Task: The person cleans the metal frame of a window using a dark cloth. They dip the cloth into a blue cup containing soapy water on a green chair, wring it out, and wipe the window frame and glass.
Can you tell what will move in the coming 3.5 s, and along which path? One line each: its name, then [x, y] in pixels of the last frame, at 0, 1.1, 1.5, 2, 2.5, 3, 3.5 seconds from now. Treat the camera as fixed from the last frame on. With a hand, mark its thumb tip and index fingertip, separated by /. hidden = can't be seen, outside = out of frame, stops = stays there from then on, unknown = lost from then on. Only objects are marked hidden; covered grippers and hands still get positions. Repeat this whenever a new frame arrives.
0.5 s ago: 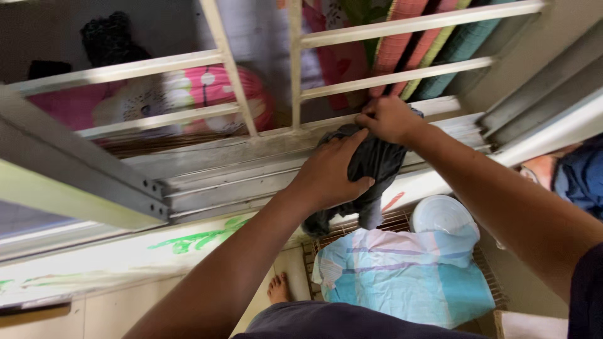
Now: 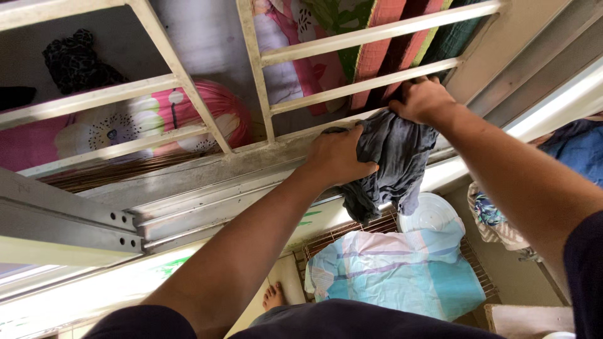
dark gray cloth: [391, 158] [374, 157] [393, 126] [333, 126] [335, 150] [350, 156] [352, 151]
left hand: [375, 171]/[357, 125] [359, 167]/[348, 131] [369, 124]/[376, 67] [317, 158]/[295, 100] [309, 178]/[290, 133] [341, 170]/[350, 119] [353, 171]/[362, 115]
right hand: [391, 104]/[406, 88] [401, 113]/[419, 111] [483, 71]/[478, 69] [366, 55]/[364, 43] [295, 122]/[284, 101] [389, 101]/[376, 74] [393, 89]/[418, 53]

